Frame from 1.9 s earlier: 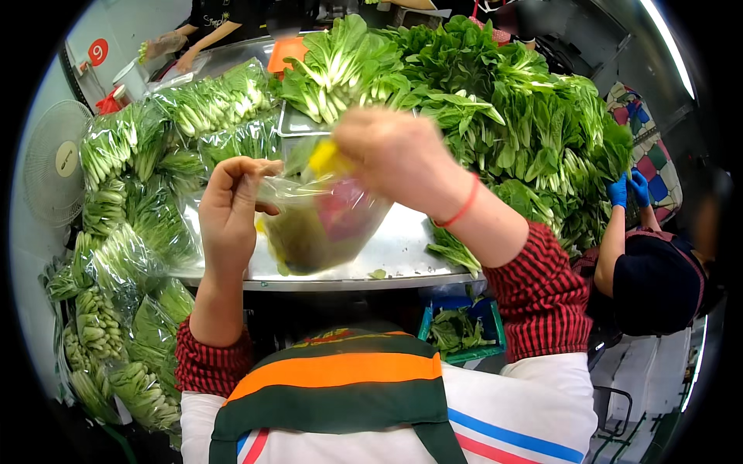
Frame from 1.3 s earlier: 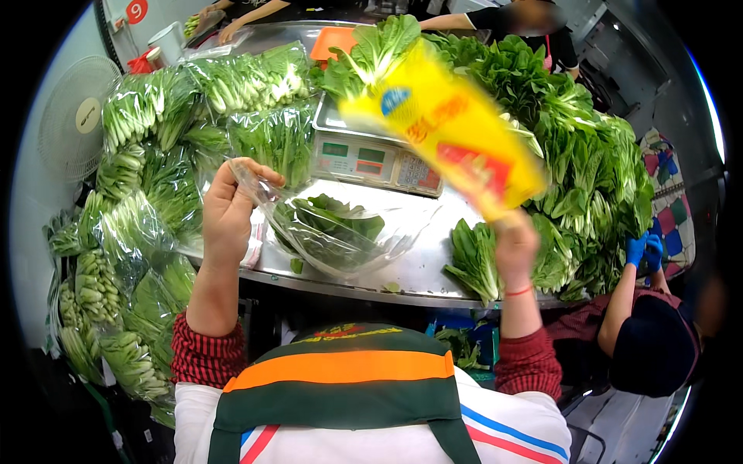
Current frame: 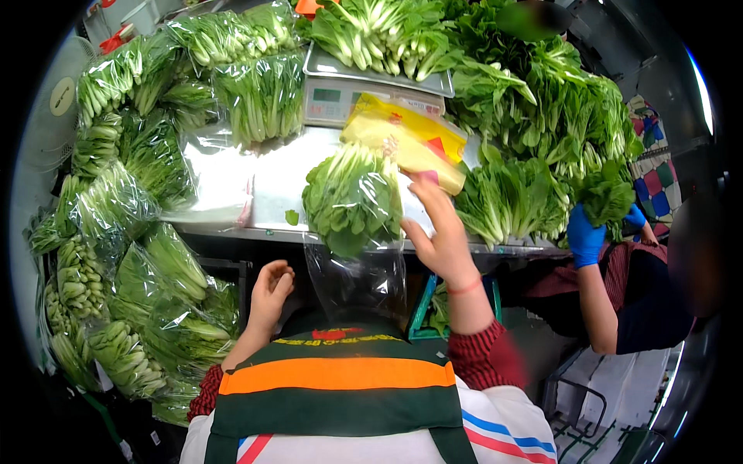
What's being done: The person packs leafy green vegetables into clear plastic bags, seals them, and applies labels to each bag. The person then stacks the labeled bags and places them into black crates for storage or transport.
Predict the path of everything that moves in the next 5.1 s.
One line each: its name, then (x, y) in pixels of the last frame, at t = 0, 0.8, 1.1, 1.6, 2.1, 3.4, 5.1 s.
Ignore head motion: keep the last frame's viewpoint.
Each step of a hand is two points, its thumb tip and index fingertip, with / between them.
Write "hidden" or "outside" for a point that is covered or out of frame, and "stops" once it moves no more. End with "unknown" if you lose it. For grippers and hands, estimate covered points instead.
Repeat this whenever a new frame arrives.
clear bag of leafy greens: (353, 203) (352, 211) (351, 211) (349, 211) (351, 200) (365, 187) (326, 172)
left hand: (288, 276)/(287, 264) (332, 318)/(328, 324) (332, 322)/(328, 326) (352, 337)/(345, 335) (279, 202)/(286, 201) (297, 160)/(299, 165) (238, 67)/(272, 75)
right hand: (406, 222)/(416, 187) (341, 307)/(339, 294) (341, 322)/(337, 293) (323, 240)/(321, 209) (318, 215)/(320, 180) (342, 222)/(340, 215) (460, 71)/(448, 82)

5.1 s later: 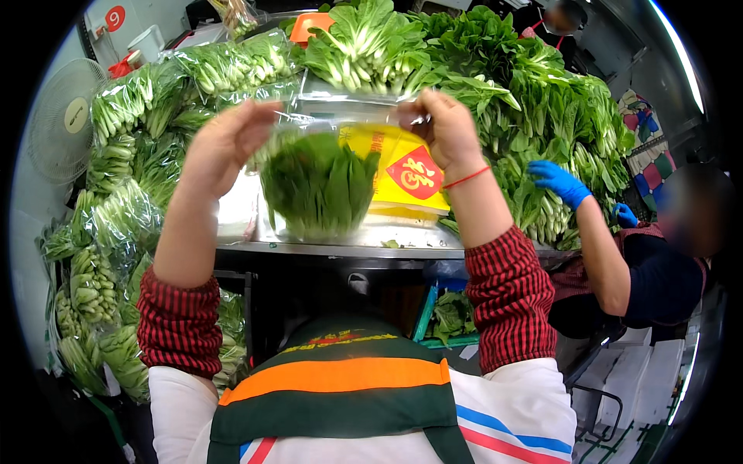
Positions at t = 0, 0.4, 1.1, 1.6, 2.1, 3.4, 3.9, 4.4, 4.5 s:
clear bag of leafy greens: (319, 183) (324, 198) (322, 206) (322, 205) (323, 225) (268, 197) (193, 334) (203, 332) (202, 327)
stack of empty clear plastic bags: (236, 209) (236, 209) (236, 209) (236, 209) (236, 209) (236, 209) (234, 202) (236, 187) (240, 184)
left hand: (241, 96)/(268, 102) (298, 289)/(313, 292) (301, 305)/(314, 315) (274, 263)/(287, 239) (281, 243)/(297, 268) (255, 243)/(255, 221) (216, 365)/(207, 356) (217, 360)/(211, 350) (216, 359)/(211, 349)
right hand: (429, 84)/(420, 96) (416, 257)/(414, 256) (327, 327)/(327, 320) (419, 267)/(411, 251) (378, 226)/(374, 249) (303, 155)/(298, 167) (255, 169)/(258, 172) stops

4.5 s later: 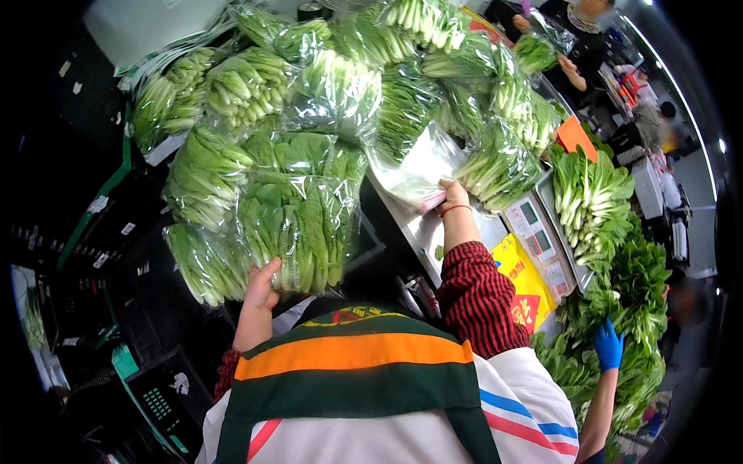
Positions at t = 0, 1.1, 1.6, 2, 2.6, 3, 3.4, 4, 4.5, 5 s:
clear bag of leafy greens: (297, 232) (291, 230) (375, 187) (413, 136) (262, 253) (255, 258) (180, 275) (251, 271) (224, 225) (268, 248)
stack of empty clear plastic bags: (418, 169) (450, 274) (410, 239) stops
clear bag of leafy greens: (500, 168) (501, 248) (504, 241) stops
clear bag of leafy greens: (406, 110) (444, 199) (446, 199) (448, 198) stops
left hand: (275, 261)/(274, 246) (265, 259)/(267, 247) (342, 217)/(349, 195) (327, 218)/(317, 188) (239, 282)/(232, 263) (233, 303)/(243, 308) (117, 310)/(128, 290) (219, 285)/(219, 271) (185, 276)/(205, 273) (253, 290)/(268, 298)
right hand: (437, 178)/(435, 179) (508, 302)/(506, 303) (450, 243)/(461, 204) (439, 184)/(449, 160) (341, 239)/(326, 230) (312, 236)/(318, 239) (262, 162)/(261, 163) (306, 254)/(297, 243) (310, 191)/(303, 223) (306, 235)/(312, 236)

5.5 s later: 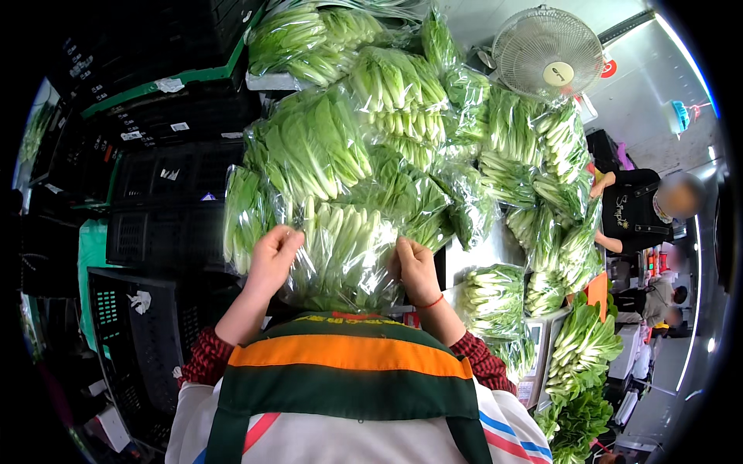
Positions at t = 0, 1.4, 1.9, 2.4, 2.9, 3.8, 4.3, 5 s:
clear bag of leafy greens: (342, 255) (450, 216) (513, 234) hidden hidden hidden (516, 244) (516, 244)
strip of green and white labels: hidden hidden hidden outside outside outside (474, 125) (359, 346)
left hand: (297, 236)/(294, 247) (346, 262)/(355, 240) (300, 223)/(300, 194) (306, 230)/(305, 204) (296, 249)/(290, 228) (302, 244)/(299, 220) (359, 262)/(375, 253) (352, 281)/(361, 267)
right hand: (400, 239)/(394, 261) (504, 239)/(497, 235) (477, 262)/(496, 252) (426, 91)/(422, 84) outside outside (425, 211)/(420, 185) (358, 363)/(360, 356)

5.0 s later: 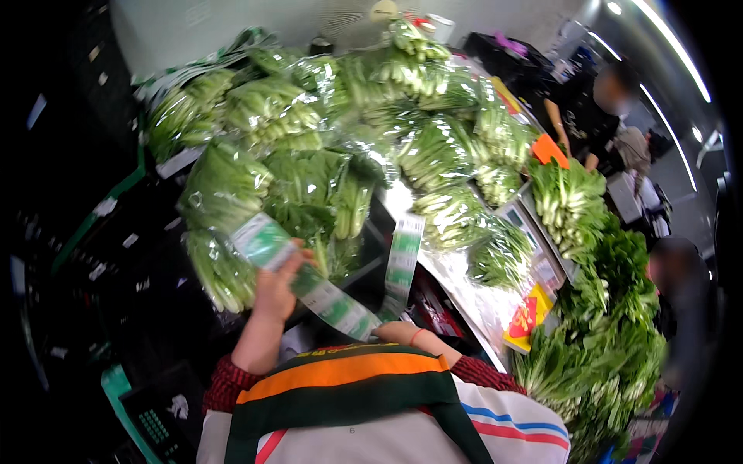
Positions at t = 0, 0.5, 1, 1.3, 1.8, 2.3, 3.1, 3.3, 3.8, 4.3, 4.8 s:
clear bag of leafy greens: (499, 255) (499, 255) (499, 255) (499, 255) (499, 255) (480, 255) (498, 258) (481, 259) (493, 248) stops
strip of green and white labels: (331, 302) (364, 248) (398, 260) (429, 261) (419, 257) (466, 256) (477, 255) (464, 255) (454, 269) (435, 248) (369, 218)
green and white label: hidden hidden hidden (419, 232) (457, 204) (472, 204) stops
left hand: (298, 257)/(300, 244) (351, 277)/(355, 263) (365, 283)/(371, 277) (375, 293)/(384, 288) (380, 282)/(382, 284) (421, 263)/(427, 262) (443, 270)/(452, 266) (434, 256)/(439, 259) (411, 260)/(420, 270) (398, 261)/(405, 272) (350, 236)/(357, 238)
right hand: (372, 338)/(370, 332) (352, 283)/(347, 279) (379, 279)/(380, 267) (427, 244)/(418, 250) (460, 219)/(466, 215) (503, 242)/(513, 246) (517, 296)/(515, 302) (497, 300)/(505, 302) (439, 280)/(443, 274) (481, 194)/(493, 184) (419, 192)/(418, 173)

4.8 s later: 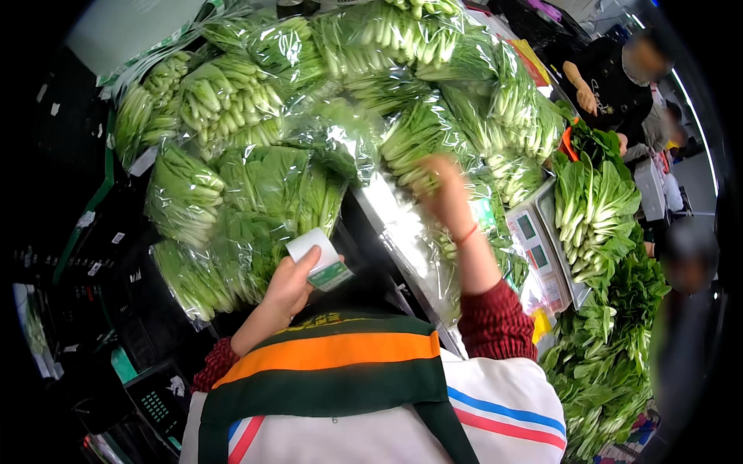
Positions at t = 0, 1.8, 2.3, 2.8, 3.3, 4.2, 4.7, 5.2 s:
clear bag of leafy greens: (282, 186) (282, 186) (282, 186) (315, 133) stops
strip of green and white labels: (319, 259) (311, 275) (263, 290) (280, 279) (263, 283) (206, 312) (215, 322) (217, 344)
green and white label: hidden hidden hidden hidden hidden (247, 318) (235, 276) (249, 252)
left hand: (316, 252)/(328, 249) (305, 256)/(320, 254) (258, 279)/(280, 272) (268, 283)/(285, 281) (247, 278)/(263, 268) (216, 314)/(231, 310) (185, 326)/(195, 317) (263, 373)/(272, 361)
right hand: (412, 194)/(412, 171) (338, 282)/(328, 270) (330, 164)/(346, 129) (335, 181)/(326, 154) (282, 279)/(273, 279) (233, 313)/(228, 297) (249, 272)/(245, 264) (201, 188)/(210, 166)

